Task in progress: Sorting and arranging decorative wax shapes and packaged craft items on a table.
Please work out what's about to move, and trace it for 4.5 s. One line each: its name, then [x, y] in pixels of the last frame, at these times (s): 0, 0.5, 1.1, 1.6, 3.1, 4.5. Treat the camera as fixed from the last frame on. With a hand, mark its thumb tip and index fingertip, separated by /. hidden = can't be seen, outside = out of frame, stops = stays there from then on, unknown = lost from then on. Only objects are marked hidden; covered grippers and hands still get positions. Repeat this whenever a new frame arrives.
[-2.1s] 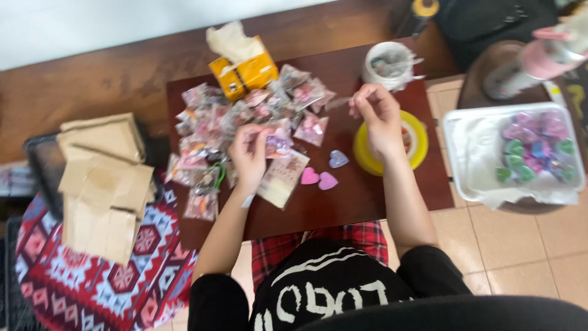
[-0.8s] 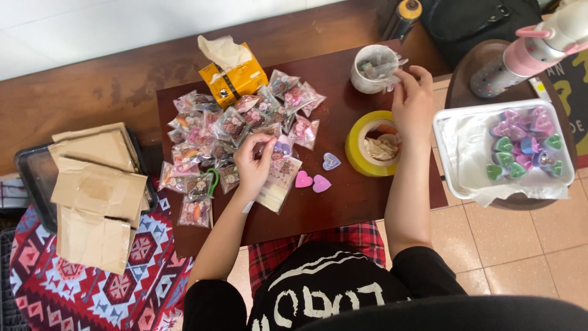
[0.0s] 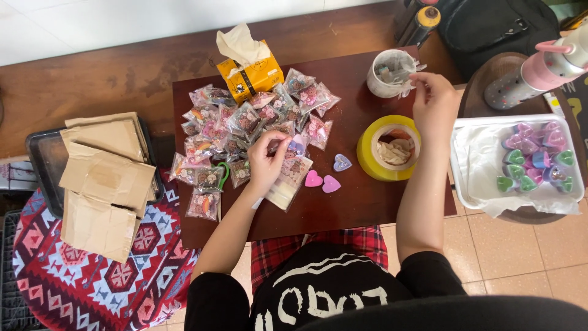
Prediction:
left hand: [287, 140]/[283, 137] [287, 140]/[284, 137] [278, 136]/[275, 133] [278, 138]/[275, 135] [289, 146]/[285, 142] [297, 147]/[287, 127]
right hand: [418, 81]/[414, 76] [412, 74]/[406, 71] [302, 151]/[297, 132] [308, 136]/[306, 135] [309, 139]/[318, 128] [311, 130]/[307, 122]

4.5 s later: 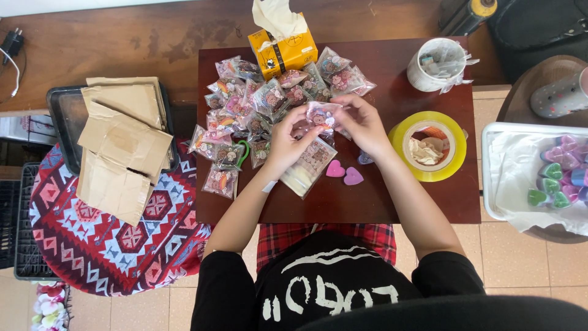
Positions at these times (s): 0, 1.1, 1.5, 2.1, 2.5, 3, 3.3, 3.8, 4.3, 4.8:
clear printed packet with purple wax heart: [321, 117] [338, 107] [337, 110] [337, 110] [337, 110] hidden hidden hidden hidden hidden
small clear printed bag: hidden hidden hidden hidden [319, 151] [326, 116] [322, 117] [324, 118] [319, 123] [320, 132]
left hand: [320, 130]/[312, 107] [327, 136]/[328, 125] [313, 140]/[313, 134] [310, 146]/[313, 137] [312, 144]/[311, 136] [310, 126]/[307, 113] [305, 120]/[303, 114] [309, 124]/[306, 117] [305, 120]/[304, 112] [313, 126]/[313, 116]
right hand: [338, 112]/[334, 103] [345, 106]/[351, 92] [326, 140]/[327, 134] [323, 149]/[326, 145] [326, 138]/[329, 133] [345, 109]/[346, 98] [328, 124]/[331, 104] [324, 127]/[327, 106] [331, 121]/[332, 108] [327, 127]/[330, 112]

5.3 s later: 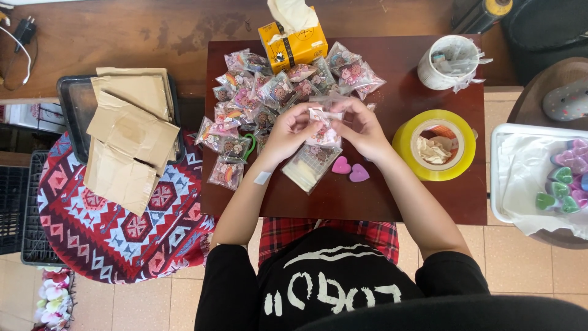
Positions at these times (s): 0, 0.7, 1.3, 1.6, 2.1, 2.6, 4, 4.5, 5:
small clear printed bag: [324, 128] [324, 128] [322, 135] [325, 129] [326, 124] [327, 116] [324, 116] [316, 111] [323, 114]
bright pink wax heart: [341, 165] [341, 165] [341, 165] [341, 165] [341, 165] [341, 165] [341, 165] [341, 165] [343, 117]
left hand: [320, 126]/[322, 109] [319, 125]/[319, 116] [318, 128]/[320, 121] [316, 122]/[316, 109] [324, 124]/[327, 111] [315, 118]/[320, 109] [320, 122]/[325, 106] [310, 113]/[315, 103] [315, 122]/[319, 105]
right hand: [334, 125]/[336, 112] [335, 121]/[337, 116] [331, 132]/[329, 126] [332, 122]/[332, 121] [339, 114]/[327, 114] [363, 111]/[333, 113] [334, 126]/[330, 116] [339, 175]/[337, 146] [342, 130]/[346, 105]

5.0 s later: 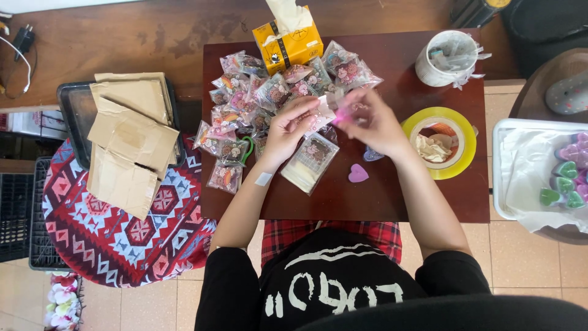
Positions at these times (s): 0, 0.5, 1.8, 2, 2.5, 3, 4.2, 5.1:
small clear printed bag: [322, 112] [324, 117] [318, 117] [316, 116] [313, 116] [319, 121] [323, 118] [320, 126]
bright pink wax heart: [342, 115] [344, 107] [336, 113] [335, 114] [329, 117] [324, 121] [321, 122] [319, 130]
left hand: [314, 121]/[317, 103] [320, 127]/[325, 106] [319, 126]/[322, 105] [320, 127]/[319, 100] [321, 123]/[311, 88] [307, 111]/[315, 91] [312, 116]/[315, 107] [317, 120]/[319, 113]
right hand: [341, 128]/[344, 102] [345, 118]/[361, 81] [342, 123]/[339, 105] [342, 125]/[341, 106] [340, 127]/[336, 111] [337, 127]/[336, 114] [340, 116]/[341, 112] [332, 127]/[342, 125]

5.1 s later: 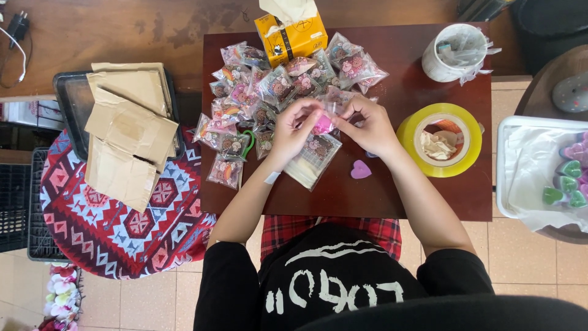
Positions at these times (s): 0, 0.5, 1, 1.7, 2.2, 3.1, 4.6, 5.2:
small clear printed bag: [322, 120] [325, 131] [321, 131] [326, 130] [322, 123] [323, 126] [323, 111] [326, 98]
bright pink wax heart: [322, 124] [324, 136] [320, 134] [323, 134] [321, 128] [322, 129] [322, 112] hidden
thin clear adhesive backing strip: hidden hidden hidden [335, 117] [374, 95] [479, 68] hidden hidden
right hand: [334, 121]/[345, 120] [336, 119]/[339, 114] [331, 123]/[333, 114] [341, 118]/[343, 114] [390, 89]/[391, 90] [484, 74]/[488, 67] [341, 111]/[339, 110] [341, 110]/[346, 105]

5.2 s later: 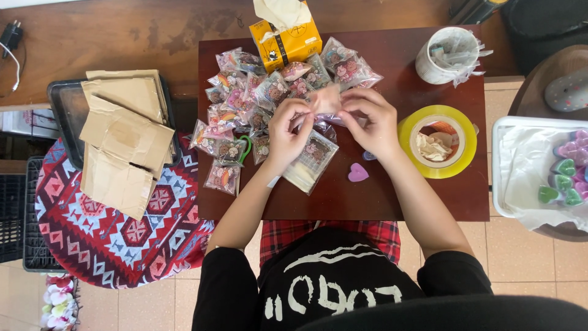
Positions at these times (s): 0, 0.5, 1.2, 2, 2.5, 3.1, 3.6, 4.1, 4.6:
small clear printed bag: [324, 101] [326, 109] [332, 112] [337, 122] [339, 124] [331, 123] [315, 91] [313, 86] [313, 86]
bright pink wax heart: hidden hidden hidden hidden hidden [330, 122] [317, 92] [313, 88] [313, 88]
left hand: [312, 114]/[309, 112] [316, 121]/[309, 124] [321, 128]/[315, 89] [319, 131]/[317, 123] [323, 129]/[323, 123] [317, 119]/[328, 110] [318, 109]/[311, 84] [328, 136]/[327, 131] [306, 145]/[308, 142]
right hand: [340, 113]/[345, 108] [339, 116]/[345, 120] [346, 121]/[347, 97] [356, 116]/[341, 107] [350, 111]/[350, 109] [342, 122]/[342, 116] [350, 103]/[351, 92] [388, 79]/[391, 76] [323, 148]/[322, 139]

